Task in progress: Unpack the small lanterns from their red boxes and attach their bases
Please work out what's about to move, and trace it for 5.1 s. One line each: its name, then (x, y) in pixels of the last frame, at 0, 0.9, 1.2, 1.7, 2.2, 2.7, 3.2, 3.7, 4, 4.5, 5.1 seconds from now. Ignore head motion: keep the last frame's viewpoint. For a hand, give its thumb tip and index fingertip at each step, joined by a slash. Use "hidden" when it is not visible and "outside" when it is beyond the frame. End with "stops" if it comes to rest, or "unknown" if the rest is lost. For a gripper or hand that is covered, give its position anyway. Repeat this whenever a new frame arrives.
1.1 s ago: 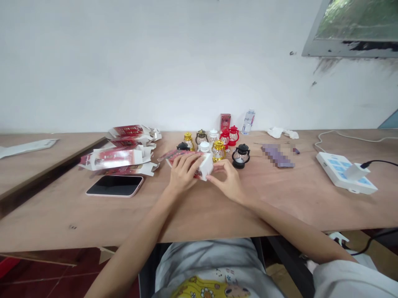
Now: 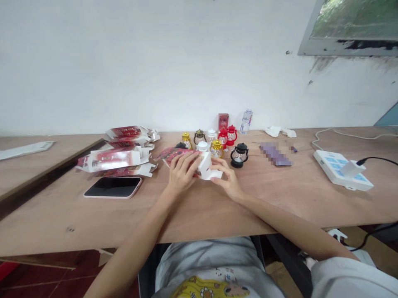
red lantern box: (187, 160) (170, 154) (109, 134) (116, 142) (120, 144) stops
black mini lantern: (239, 156) (239, 156) (239, 156) (240, 153) (235, 149) (211, 159) (210, 157) (203, 163) (201, 164) (203, 168) (193, 159)
left hand: (198, 169)/(203, 158) (174, 158)/(177, 159) (124, 134)/(124, 123) (124, 137)/(134, 125) (174, 150)/(179, 140) (209, 169)/(205, 159) (202, 164)/(197, 155) (194, 162)/(193, 160) (188, 156)/(191, 160) (193, 159)/(194, 165) (186, 154)/(180, 154)
right hand: (210, 178)/(208, 171) (221, 177)/(215, 170) (222, 176)/(213, 169) (232, 158)/(228, 147) (232, 155)/(233, 140) (225, 167)/(227, 158) (223, 171)/(220, 172) (212, 179)/(213, 177) (228, 157)/(227, 162) (222, 161)/(222, 166) (239, 151)/(237, 152)

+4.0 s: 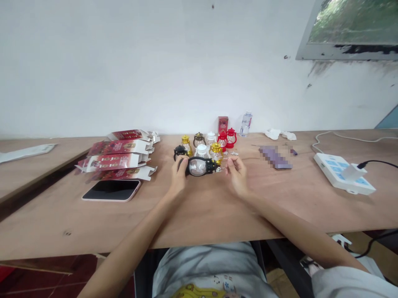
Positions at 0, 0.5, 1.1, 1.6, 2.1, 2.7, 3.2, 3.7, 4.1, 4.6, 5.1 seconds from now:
black mini lantern: (200, 167) (202, 171) (191, 163) (191, 165) (199, 177) (193, 171) (196, 172) (198, 176) (195, 178) (199, 175) (197, 174)
small white battery cover: hidden hidden hidden (192, 166) (207, 179) (223, 171) (231, 167) stops
left hand: (187, 159)/(189, 162) (191, 162)/(193, 168) (184, 157)/(179, 157) (201, 168)/(192, 157) (210, 178)/(211, 170) (203, 173)/(201, 162) (205, 175)/(202, 163) (209, 177)/(207, 167) (209, 178)/(210, 169) (209, 176)/(207, 170) (206, 175)/(204, 165)
right hand: (227, 161)/(226, 165) (221, 164)/(221, 169) (238, 154)/(237, 155) (230, 165)/(230, 168) (210, 178)/(210, 180) (227, 161)/(227, 164) (232, 164)/(231, 165) (210, 178)/(207, 180) (210, 179)/(207, 181) (212, 177)/(213, 177) (233, 167)/(231, 169)

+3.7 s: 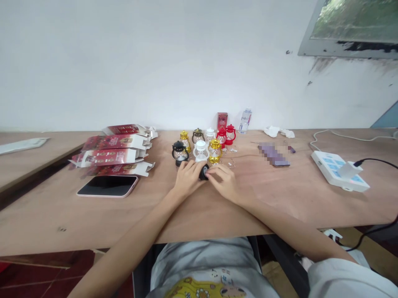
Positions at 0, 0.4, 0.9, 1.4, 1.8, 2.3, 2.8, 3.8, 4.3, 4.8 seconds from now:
left hand: (208, 174)/(206, 163) (208, 175)/(209, 165) (207, 173)/(206, 166) (205, 172)/(203, 162) (207, 173)/(205, 161) (210, 176)/(208, 164) (212, 176)/(210, 164) (209, 173)/(206, 162) (206, 172)/(203, 160) (210, 175)/(219, 174)
right hand: (209, 174)/(206, 176) (209, 176)/(206, 178) (211, 173)/(212, 173) (231, 164)/(230, 165) (215, 167)/(214, 169) (211, 173)/(209, 175) (211, 174)/(211, 178) (209, 171)/(208, 173) (215, 166)/(218, 165) (209, 174)/(209, 176)

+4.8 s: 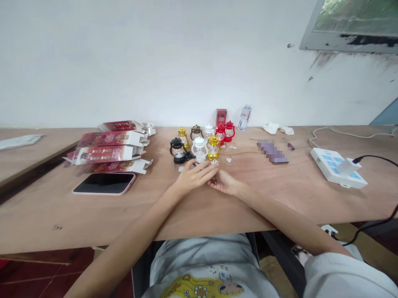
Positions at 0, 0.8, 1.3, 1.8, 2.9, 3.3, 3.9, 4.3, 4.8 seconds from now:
black mini lantern: (196, 164) (193, 164) (192, 163) (191, 164) (196, 165) (223, 163) (226, 147) stops
left hand: (208, 172)/(218, 171) (195, 165)/(207, 159) (195, 165)/(206, 158) (195, 164)/(205, 157) (200, 169)/(208, 167) (216, 184)/(226, 182) (213, 185)/(218, 184) (213, 185)/(219, 184) (221, 196)/(226, 180)
right hand: (207, 171)/(207, 173) (215, 210)/(215, 203) (222, 162)/(228, 166) (228, 158)/(226, 158) (216, 151)/(218, 156) (215, 156)/(216, 155) (221, 142)/(224, 137) (221, 142)/(224, 138) (221, 113)/(223, 105)

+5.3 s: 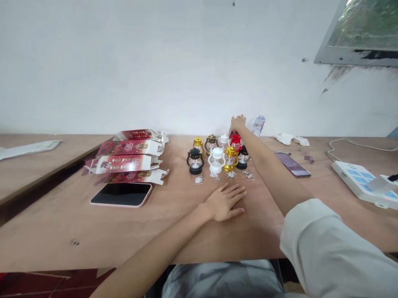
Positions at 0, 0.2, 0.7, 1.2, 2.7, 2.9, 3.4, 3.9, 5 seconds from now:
red lantern box: (236, 127) (230, 121) (227, 166) (223, 171) (220, 168) (221, 169) (223, 166) (167, 154) (215, 170)
left hand: (245, 213)/(248, 194) (243, 211)/(247, 196) (216, 170)/(210, 160) (213, 168)/(203, 163) (205, 165)/(202, 163) (211, 169)/(203, 162) (211, 169)/(202, 159) (142, 150)/(163, 145) (217, 178)/(221, 168)
right hand: (231, 131)/(233, 122) (227, 120)/(233, 106) (245, 165)/(240, 151) (232, 185)/(228, 167) (235, 180)/(232, 187) (232, 179)/(231, 180) (239, 173)/(238, 173) (278, 139)/(277, 141) (230, 188)/(235, 174)

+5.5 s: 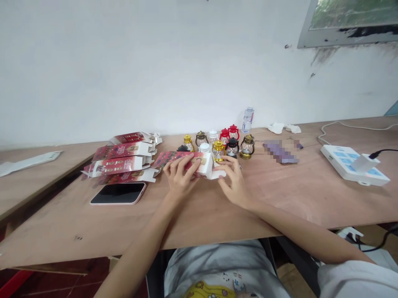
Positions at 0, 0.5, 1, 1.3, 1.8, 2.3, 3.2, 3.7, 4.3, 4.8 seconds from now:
red lantern box: (187, 163) (186, 162) (190, 171) (183, 163) (120, 136) (128, 137) (131, 137) stops
bronze mini lantern: (247, 147) (247, 147) (247, 147) (247, 147) (247, 147) (247, 147) (254, 140) (209, 158) (203, 164) (204, 167)
left hand: (201, 172)/(200, 161) (199, 170)/(198, 161) (197, 175)/(195, 175) (192, 172)/(192, 171) (141, 135)/(135, 129) (127, 136)/(127, 125) (204, 171)/(209, 166) (212, 168)/(203, 161) (202, 165)/(195, 163) (207, 169)/(197, 165)
right hand: (221, 177)/(214, 172) (218, 178)/(213, 167) (215, 183)/(213, 163) (220, 179)/(215, 167) unknown

